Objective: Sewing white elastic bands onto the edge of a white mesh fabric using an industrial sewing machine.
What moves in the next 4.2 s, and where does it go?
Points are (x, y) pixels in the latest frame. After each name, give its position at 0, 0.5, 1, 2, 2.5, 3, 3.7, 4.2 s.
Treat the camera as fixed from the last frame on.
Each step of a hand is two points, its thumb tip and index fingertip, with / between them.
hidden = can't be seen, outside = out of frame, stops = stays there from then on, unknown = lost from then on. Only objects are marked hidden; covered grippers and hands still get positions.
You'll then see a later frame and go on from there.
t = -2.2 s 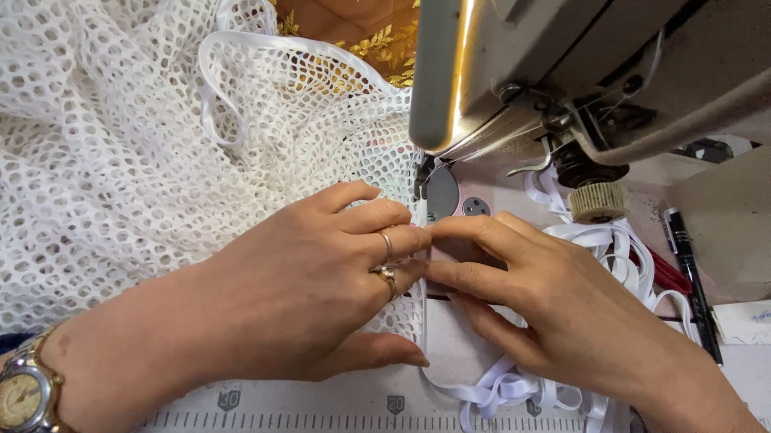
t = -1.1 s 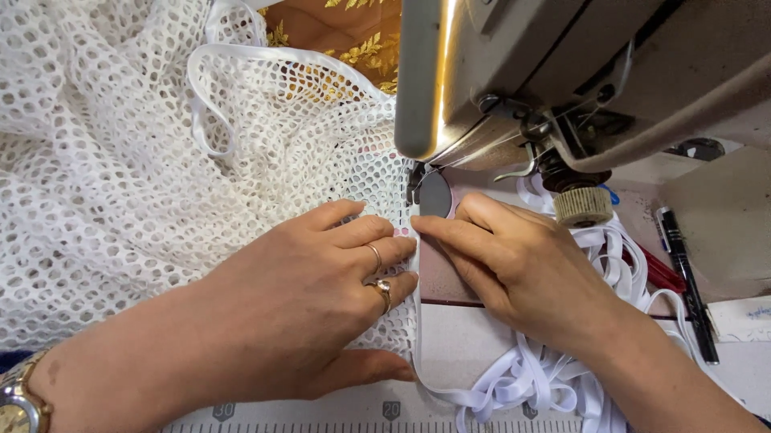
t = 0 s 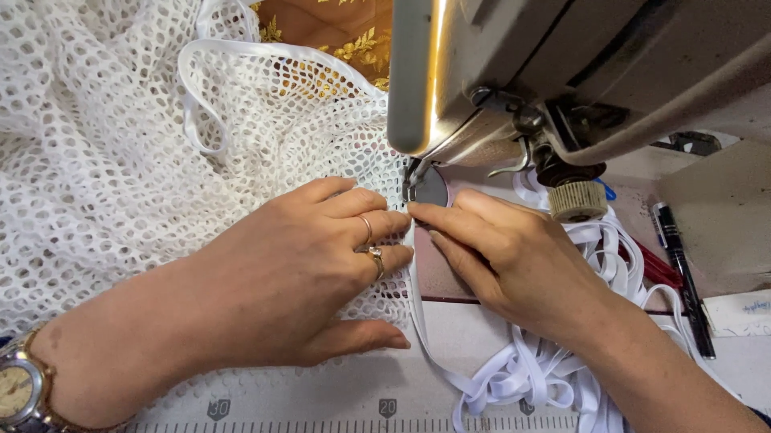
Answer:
white mesh fabric: (190, 171) (191, 167) (190, 167) (188, 167) (179, 172) (172, 190) (163, 195) (163, 195)
long white elastic band: (416, 301) (412, 299) (418, 301) (430, 302) (439, 308) (461, 343) (430, 288) (413, 311)
left hand: (402, 350)/(398, 256) (396, 339)/(395, 251) (398, 339)/(401, 245) (399, 319)/(395, 238) (398, 293)/(406, 224) (451, 310)/(440, 317) (376, 279)/(390, 287) outside
right hand: (435, 239)/(408, 206) (432, 242)/(404, 210) (436, 238)/(410, 205) (436, 248)/(411, 226) (449, 249)/(419, 222) (505, 412)/(485, 352) (510, 322)/(476, 250) (488, 279)/(453, 250)

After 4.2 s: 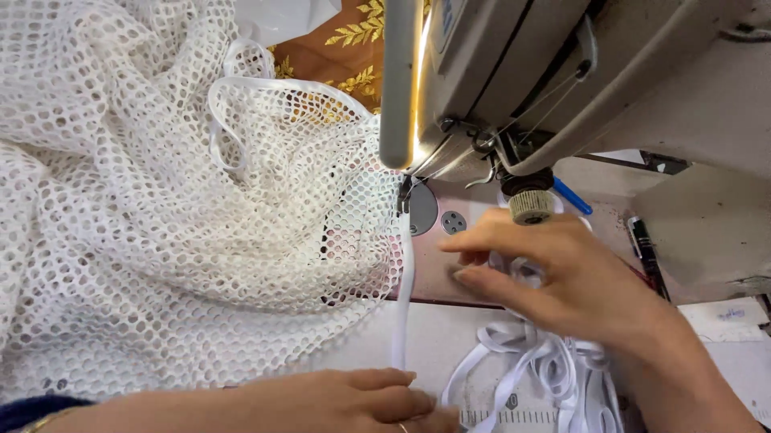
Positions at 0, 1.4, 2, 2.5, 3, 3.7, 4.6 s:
white mesh fabric: (202, 202) (221, 122) (206, 194) (204, 196) (205, 195) stops
long white elastic band: (402, 307) (411, 278) (403, 296) (403, 296) (397, 297) (401, 299) (410, 300)
left hand: outside (245, 204)/(237, 234) (359, 271)/(357, 290) (362, 264)/(363, 271) (394, 279)/(367, 276) (383, 281)/(381, 275) (385, 294)/(351, 288)
right hand: (465, 275)/(436, 251) (421, 346)/(372, 338) (449, 285)/(419, 296) (447, 285)/(417, 288) (440, 287)/(411, 283) (442, 281)/(403, 266) (444, 293)/(413, 280)

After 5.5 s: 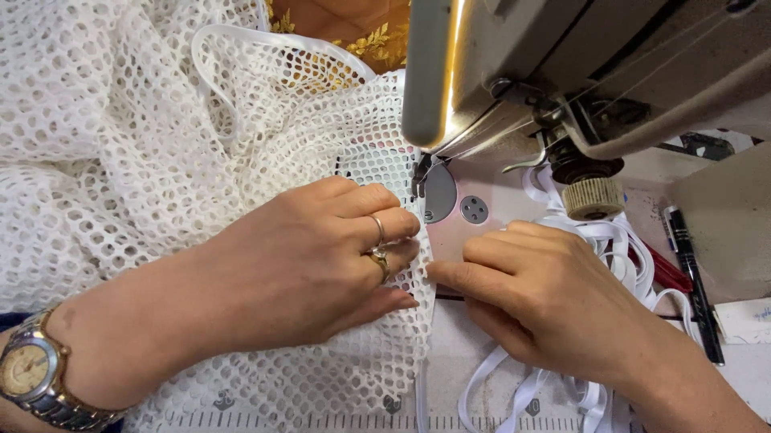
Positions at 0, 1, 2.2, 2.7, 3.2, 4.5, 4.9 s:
left hand: (414, 316)/(387, 265) (401, 266)/(372, 278) (417, 272)/(377, 278) (398, 269)/(371, 282) (409, 272)/(397, 268) (383, 271)/(403, 266) (393, 281)/(413, 259)
right hand: (461, 292)/(437, 280) (461, 290)/(431, 277) (464, 288)/(430, 276) (468, 293)/(432, 277) (468, 262)/(432, 255) (466, 273)/(430, 259) (470, 239)/(431, 218)

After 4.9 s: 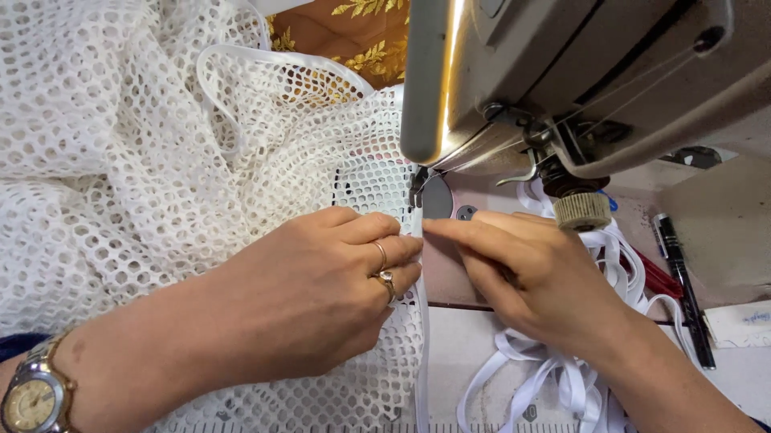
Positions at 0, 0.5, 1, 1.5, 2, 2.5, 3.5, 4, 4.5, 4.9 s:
left hand: (388, 293)/(407, 271) (386, 293)/(393, 276) (379, 295)/(395, 273) (372, 295)/(401, 263) (376, 294)/(401, 261) (383, 284)/(394, 256) (378, 269)/(396, 242) (381, 267)/(405, 237) (378, 270)/(403, 237) (383, 265)/(406, 229)
right hand: (463, 250)/(425, 230) (458, 249)/(420, 223) (450, 249)/(416, 218) (444, 249)/(413, 216) (449, 250)/(419, 223) stops

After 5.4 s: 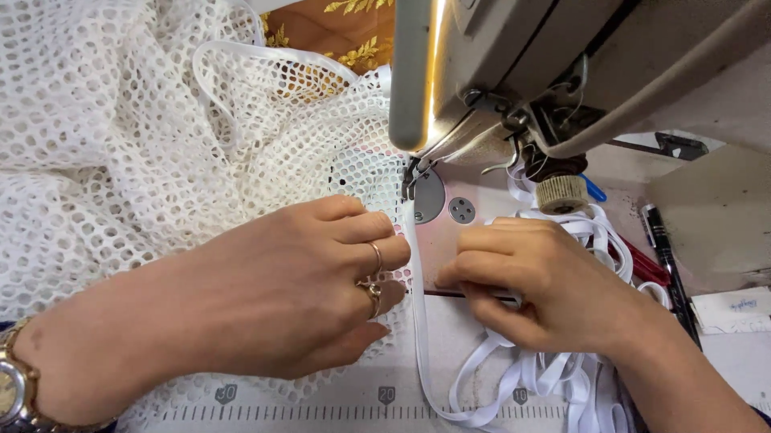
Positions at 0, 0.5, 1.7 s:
left hand: (391, 326)/(337, 307) (403, 290)/(367, 277) (410, 282)/(361, 285)
right hand: (467, 283)/(442, 290) (466, 290)/(431, 294) (461, 279)/(415, 272)

